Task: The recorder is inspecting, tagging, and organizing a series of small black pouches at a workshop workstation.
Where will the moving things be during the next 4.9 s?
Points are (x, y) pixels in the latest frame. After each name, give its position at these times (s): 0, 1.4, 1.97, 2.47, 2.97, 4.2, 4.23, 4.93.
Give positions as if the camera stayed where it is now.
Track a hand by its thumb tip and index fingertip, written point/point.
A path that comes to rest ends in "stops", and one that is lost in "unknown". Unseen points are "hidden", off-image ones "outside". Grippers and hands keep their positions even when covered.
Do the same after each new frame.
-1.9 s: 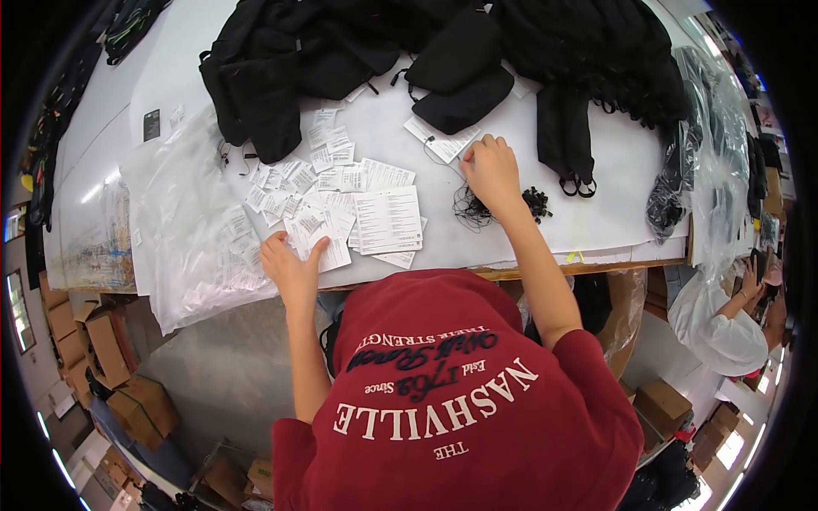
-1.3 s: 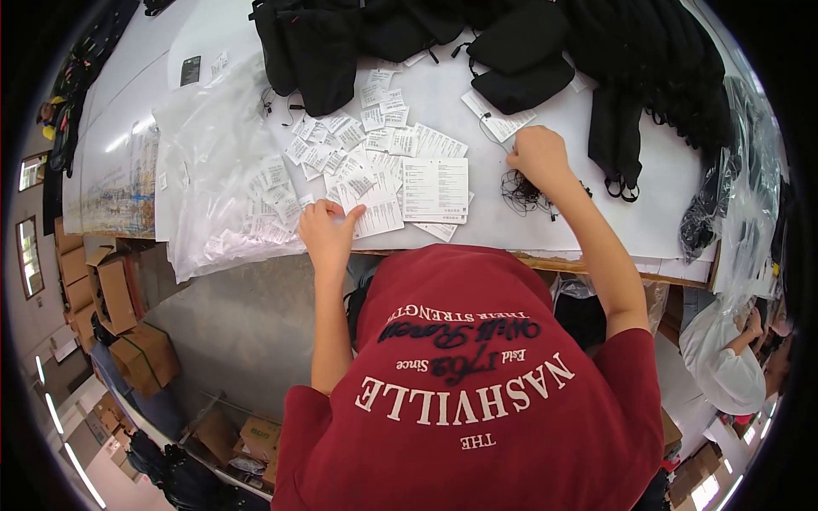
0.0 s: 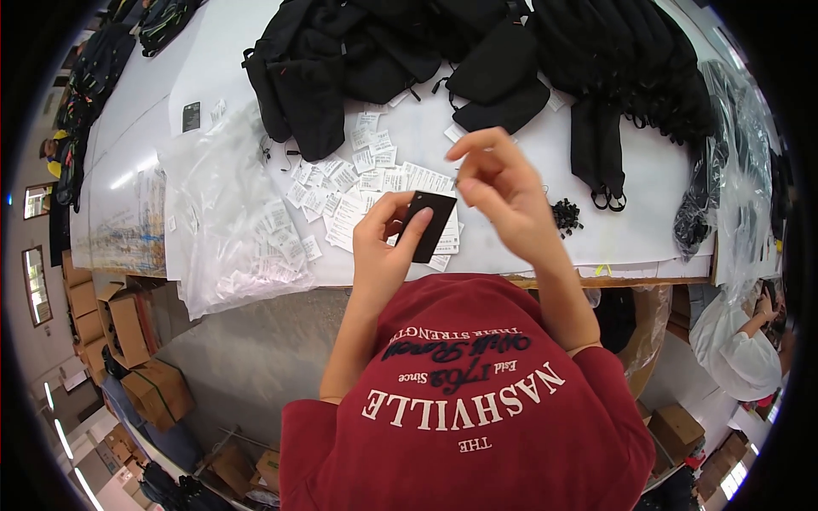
black zip pouch: (313, 112) (315, 107) (379, 150) (377, 177) (373, 179) (386, 179) (385, 179) (430, 206)
black and white folded hang tag: (426, 226) (428, 226) (455, 197) (436, 209) (415, 222) (437, 241) (435, 245) (478, 233)
black tag string: (456, 181) (441, 193) (465, 173) (429, 195) (389, 220) (425, 235) (425, 237) hidden
left hand: (424, 212)/(423, 202) (311, 92)/(294, 91) (373, 145)/(374, 129) (387, 227)/(384, 219) (359, 220)/(364, 219) (417, 233)/(410, 221) (417, 234)/(409, 221) (402, 190)/(412, 181)
right hand: (465, 183)/(456, 156) (443, 195)/(440, 204) (467, 181)/(465, 184) (406, 226)/(407, 218) (436, 223)/(440, 215) (434, 229)/(438, 230) (433, 232)/(438, 233) (486, 268)/(491, 268)

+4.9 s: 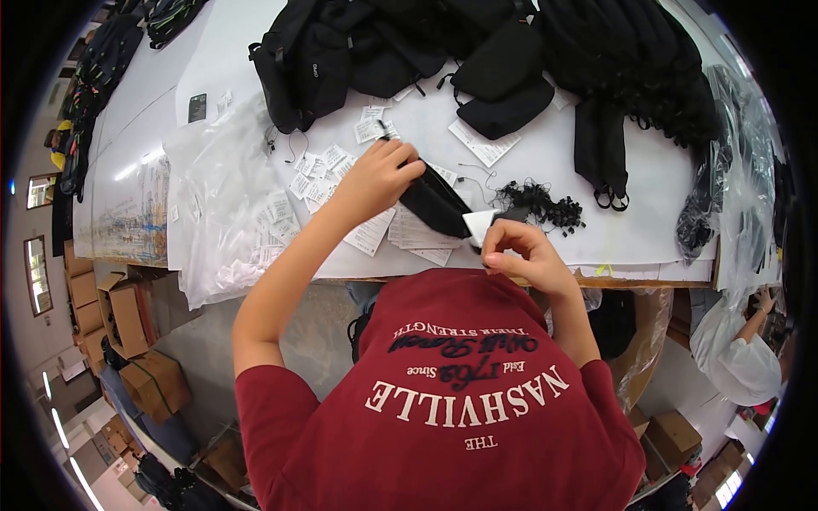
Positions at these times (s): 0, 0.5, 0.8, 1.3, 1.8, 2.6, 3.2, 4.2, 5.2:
black zip pouch: (432, 201) (432, 224) (439, 228) (437, 264) (442, 270) (460, 248) (451, 233) (416, 184) (463, 179)
black and white folded hang tag: (479, 226) (470, 206) (478, 198) (584, 229) (493, 168) hidden hidden hidden hidden
black tag string: hidden hidden hidden (532, 216) (507, 218) hidden hidden hidden hidden
left hand: (404, 184)/(414, 175) (411, 225)/(419, 213) (413, 234)/(422, 224) (405, 292)/(399, 280) (422, 305)/(415, 292) (442, 262)/(444, 248) (363, 173)/(356, 164) (410, 186)/(397, 162) (443, 161)/(443, 137)
right hand: (487, 261)/(492, 262) (507, 234)/(490, 206) (483, 228)/(463, 203) (622, 227)/(579, 212) (503, 166)/(484, 181) (469, 252)/(487, 250) (479, 256)/(497, 247) (445, 223)/(459, 206) (538, 212)/(531, 219)

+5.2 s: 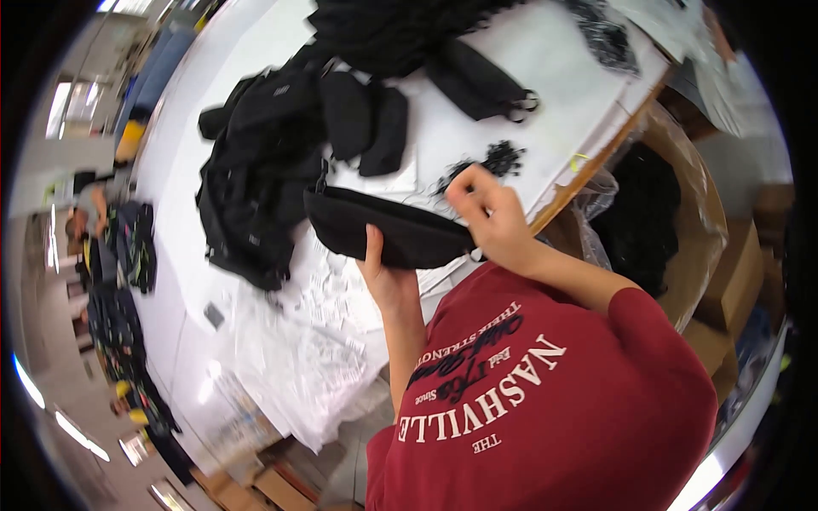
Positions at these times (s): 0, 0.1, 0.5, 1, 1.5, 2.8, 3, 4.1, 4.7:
black zip pouch: (387, 230) (379, 243) (398, 256) (344, 259) (337, 265) (321, 280) (317, 286) (328, 269) (380, 287)
left hand: (368, 229)/(359, 211) (359, 240)/(348, 222) (405, 247)/(390, 220) (331, 244)/(342, 226) (320, 253)/(329, 238) (293, 280)/(308, 268) (288, 290)/(311, 282) (299, 268)/(314, 246) (381, 315)/(347, 284)
right hand: (449, 199)/(455, 207) (440, 195)/(449, 209) (392, 192)/(381, 185) (409, 276)/(403, 267) (409, 289)/(405, 282) (420, 308)/(431, 298) (429, 308)/(431, 300) (403, 259)/(379, 249) (434, 250)/(409, 240)

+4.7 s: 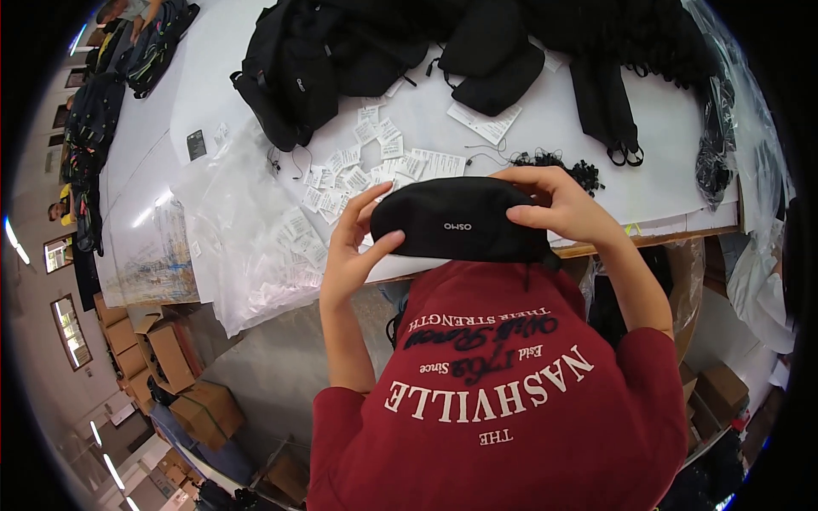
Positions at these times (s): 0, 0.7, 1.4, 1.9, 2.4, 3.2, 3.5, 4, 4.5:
black zip pouch: (458, 220) (423, 225) (568, 115) (624, 106) (619, 98) stops
black and white folded hang tag: hidden hidden (453, 198) (453, 198) (453, 198) (441, 203) (442, 206) (423, 199) (422, 203)
black tag string: hidden hidden hidden hidden hidden (499, 145) (535, 125) (571, 88) (552, 135)
left hand: (403, 239)/(386, 186) (358, 225)/(363, 218) (429, 308)/(445, 291) outside outside (434, 207)/(406, 211) (431, 207)/(406, 214) (416, 207)/(400, 211) (415, 208)/(400, 212)
right hand: (509, 216)/(485, 188) (519, 222)/(500, 194) (611, 144)/(609, 113) (632, 142)/(635, 110) (520, 155)/(522, 146) (496, 133)/(500, 133) (541, 125)/(540, 128) (574, 97)/(572, 92) (556, 132)/(558, 134)

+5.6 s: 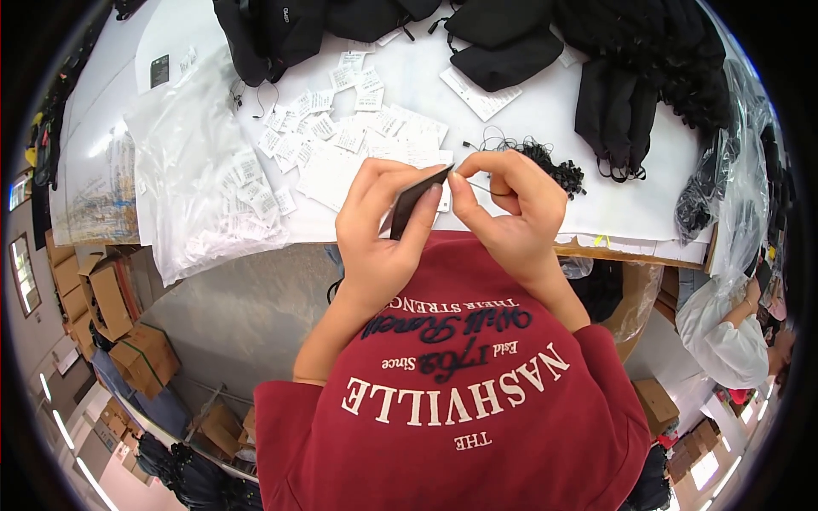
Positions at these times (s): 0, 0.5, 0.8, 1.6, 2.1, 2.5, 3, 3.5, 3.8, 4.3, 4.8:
black zip pouch: (294, 24) (294, 24) (294, 24) (293, 25) (389, 108) (385, 110) (355, 131) (355, 150) (370, 156) (366, 168) (373, 169)
black and white folded hang tag: (417, 202) (417, 217) (420, 236) (419, 194) (428, 189) (435, 184) (443, 180) hidden hidden hidden hidden
black tag string: (454, 170) (448, 184) (433, 193) (435, 178) hidden hidden hidden hidden hidden hidden hidden
left hand: (432, 192)/(431, 177) (415, 181)/(431, 191) (425, 191)/(427, 194) (295, 79)/(278, 74) (424, 171)/(431, 161) (420, 172)/(418, 162) (414, 145)/(410, 146) (434, 182)/(428, 181) (455, 198)/(448, 196) (444, 201)/(440, 200) (451, 223)/(448, 221)
right hand: (453, 180)/(466, 172) (450, 190)/(459, 177) (438, 204)/(443, 193) (438, 197)/(439, 199) (438, 170)/(441, 164) (433, 181)/(432, 169) (469, 141)/(475, 137) (453, 161)/(456, 159) (464, 174)/(459, 154) (457, 182)/(442, 146) (468, 208)/(457, 179)

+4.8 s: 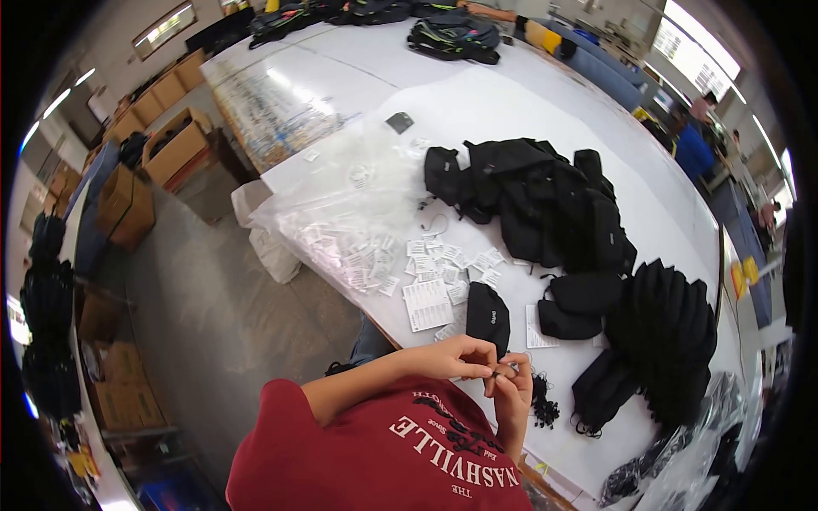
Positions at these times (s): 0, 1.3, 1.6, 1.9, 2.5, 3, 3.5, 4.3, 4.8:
black zip pouch: (487, 317) (500, 317) (529, 319) (538, 322) (528, 325) (524, 328) (496, 351) (506, 364) (508, 362)
black and white folded hang tag: hidden hidden (485, 404) hidden hidden hidden (508, 404) (548, 355) (543, 354)
black tag string: hidden hidden hidden hidden hidden hidden (495, 384) (522, 388) (518, 385)
left hand: (489, 376)/(484, 377) (479, 423)/(480, 417) (485, 376)/(498, 361) (484, 349)/(501, 334) (456, 357)/(472, 347) (448, 348)/(466, 346) (432, 365)/(421, 351) (432, 391)/(427, 373) (434, 390)/(428, 374)
right hand: (500, 377)/(505, 359) (471, 358)/(498, 334) (506, 360)/(516, 352) (509, 373)/(512, 359) (511, 363)/(512, 355) (494, 367)/(498, 355) (482, 407)/(497, 390) (550, 357)/(534, 353) (552, 354)/(535, 357)

